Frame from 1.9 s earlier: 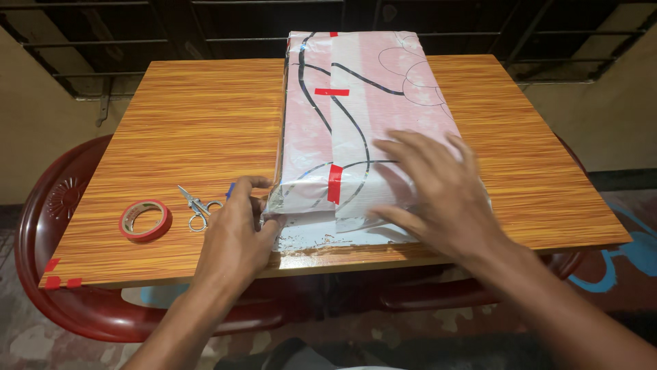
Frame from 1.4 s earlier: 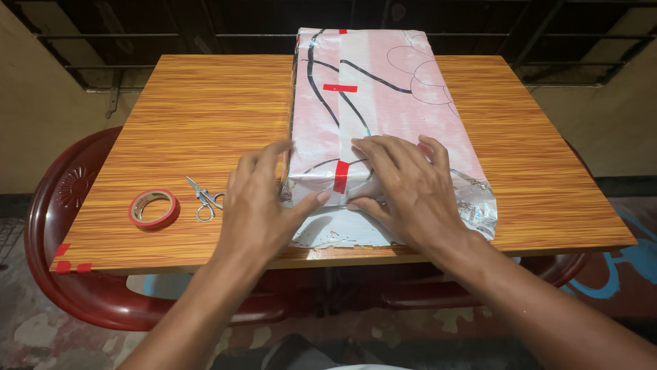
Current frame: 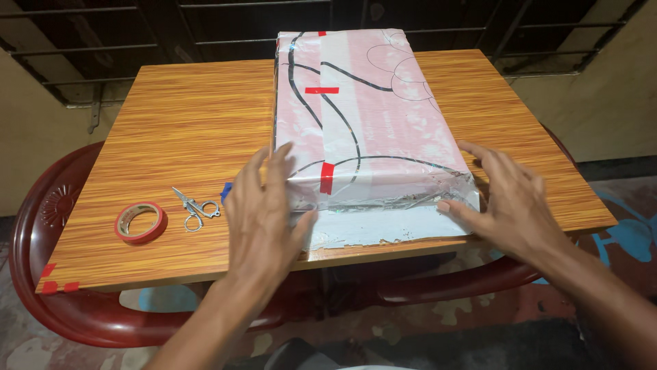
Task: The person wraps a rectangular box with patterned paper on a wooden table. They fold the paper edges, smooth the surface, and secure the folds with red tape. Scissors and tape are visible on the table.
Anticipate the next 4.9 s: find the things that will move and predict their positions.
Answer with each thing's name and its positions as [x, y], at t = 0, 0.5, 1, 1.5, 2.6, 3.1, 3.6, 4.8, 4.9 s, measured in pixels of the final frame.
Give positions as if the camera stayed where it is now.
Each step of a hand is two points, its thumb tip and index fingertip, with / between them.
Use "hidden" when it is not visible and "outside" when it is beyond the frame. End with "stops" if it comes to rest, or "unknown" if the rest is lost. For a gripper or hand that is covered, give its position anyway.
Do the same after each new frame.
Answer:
left hand: [311, 217]/[285, 147] [286, 230]/[273, 229] [287, 237]/[277, 219] [282, 243]/[271, 224] [263, 222]/[252, 201] [290, 227]/[251, 197] [256, 237]/[243, 204] [273, 210]/[255, 205] [273, 207]/[255, 192]
right hand: [441, 211]/[466, 150] [450, 222]/[450, 210] [455, 219]/[455, 205] [441, 221]/[450, 209] [458, 200]/[480, 172] [455, 204]/[479, 173] [441, 209]/[453, 185] [283, 292]/[273, 282] [305, 281]/[292, 278]

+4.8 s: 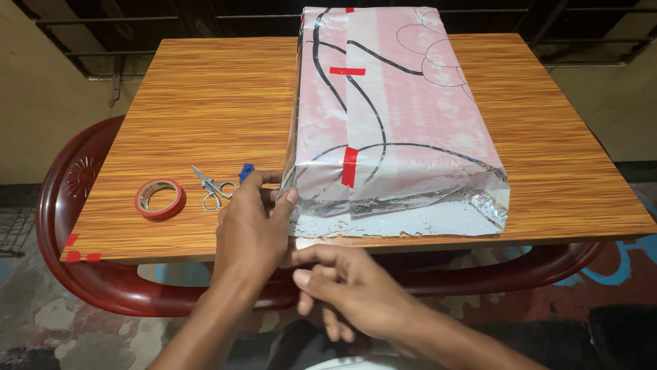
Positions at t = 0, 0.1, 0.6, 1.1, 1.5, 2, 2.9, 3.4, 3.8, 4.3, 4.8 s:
left hand: [293, 192]/[275, 185] [293, 189]/[276, 172] [334, 186]/[329, 132] [369, 182]/[379, 135] [366, 184]/[378, 135] [381, 185]/[379, 135] [285, 200]/[281, 167] [300, 204]/[276, 170] [314, 190]/[298, 136] [299, 193]/[279, 171] [309, 195]/[277, 151]
right hand: [300, 276]/[290, 264] [323, 267]/[309, 262] [391, 179]/[396, 137] [443, 201]/[461, 133] [461, 200]/[490, 138] [389, 194]/[393, 127] [437, 201]/[440, 133] [371, 196]/[379, 128] [361, 197]/[376, 123] [359, 197]/[378, 123] [345, 202]/[370, 133]

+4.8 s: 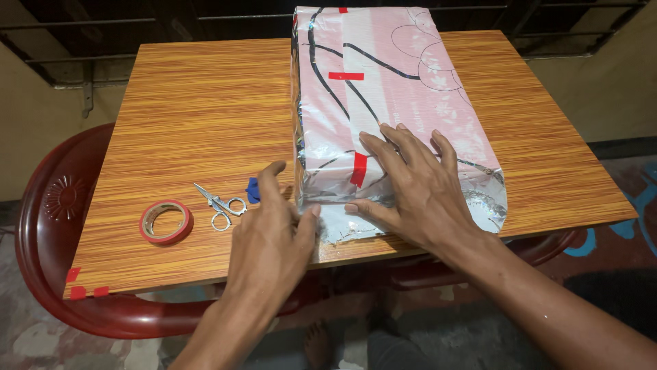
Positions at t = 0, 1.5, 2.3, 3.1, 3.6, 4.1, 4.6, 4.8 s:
left hand: [313, 208]/[276, 164] [306, 204]/[290, 168] [312, 198]/[288, 172] [314, 207]/[329, 150] [326, 190]/[327, 154] [309, 199]/[330, 151] [326, 203]/[318, 134] [305, 216]/[265, 150]
right hand: [349, 212]/[370, 139] [321, 200]/[299, 143] [313, 232]/[324, 207] [343, 206]/[345, 206] [321, 232]/[343, 210] [292, 261]/[305, 233] [432, 202]/[450, 186] [496, 201]/[536, 183]

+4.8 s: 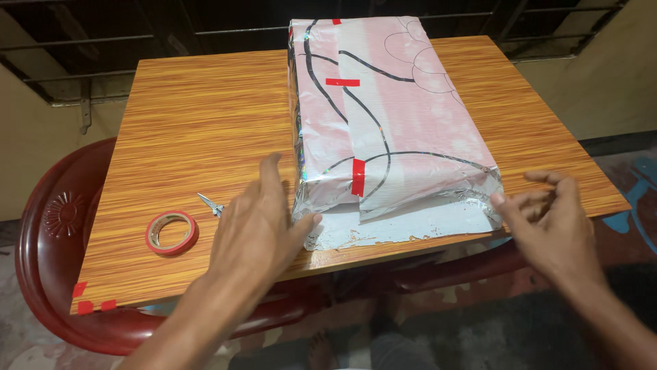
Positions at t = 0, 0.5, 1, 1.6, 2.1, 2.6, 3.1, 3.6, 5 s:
left hand: [312, 219]/[270, 157] [297, 215]/[276, 194] [290, 199]/[272, 186] [320, 204]/[311, 192] [320, 212]/[312, 204] [322, 198]/[310, 197] [321, 187]/[309, 186] [358, 185]/[384, 156] [358, 210]/[366, 145]
right hand: [495, 197]/[532, 179] [484, 203]/[505, 175] [502, 184]/[498, 173] [505, 188]/[503, 172] [483, 213]/[492, 182] [482, 177]/[489, 174] [481, 173]/[488, 169] [479, 175]/[486, 170] [487, 173]/[490, 168]

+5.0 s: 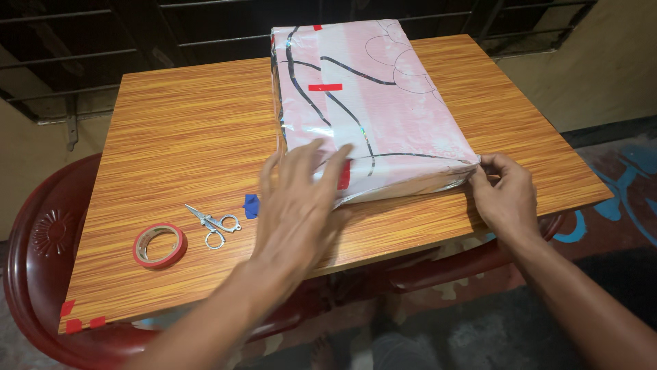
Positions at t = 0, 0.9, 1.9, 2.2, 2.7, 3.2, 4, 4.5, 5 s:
box wrapped in pink patterned paper: [362, 115] [364, 113] [361, 110] [360, 111] [361, 108] [370, 113] [391, 100] stops
left hand: [343, 214]/[346, 148] [275, 183]/[276, 184] [294, 184]/[283, 174] [309, 184]/[285, 177] [335, 182]/[280, 179] [413, 183]/[332, 127] [469, 167]/[441, 132] [477, 154]/[443, 133] [483, 186]/[479, 154]
right hand: [472, 168]/[475, 163] [470, 165]/[468, 166] [466, 169]/[469, 159] [462, 177]/[467, 163] [458, 186]/[461, 161] [464, 185]/[464, 163] [485, 178]/[458, 156] [473, 200]/[453, 176] [467, 187]/[457, 181]

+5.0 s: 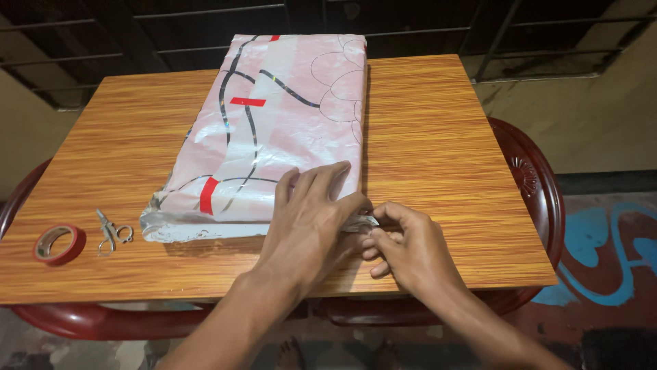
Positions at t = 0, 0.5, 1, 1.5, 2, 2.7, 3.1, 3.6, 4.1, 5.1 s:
small piece of red tape: outside outside outside outside outside outside outside outside outside [186, 152]
left hand: [363, 238]/[364, 202] [367, 226]/[362, 209] [355, 216]/[358, 201] [350, 209]/[352, 200] [348, 218]/[356, 194] [354, 216]/[357, 178] [355, 209]/[354, 173] [148, 232]/[112, 218] [19, 323]/[44, 303] [170, 167]/[183, 169]
right hand: [368, 233]/[363, 225] [357, 242]/[364, 223] [365, 222]/[369, 214] [374, 212]/[374, 210] [365, 210]/[363, 212] [361, 205]/[360, 209] [361, 231]/[362, 205] [337, 235]/[369, 198] [339, 239]/[374, 200] [355, 237]/[381, 203]

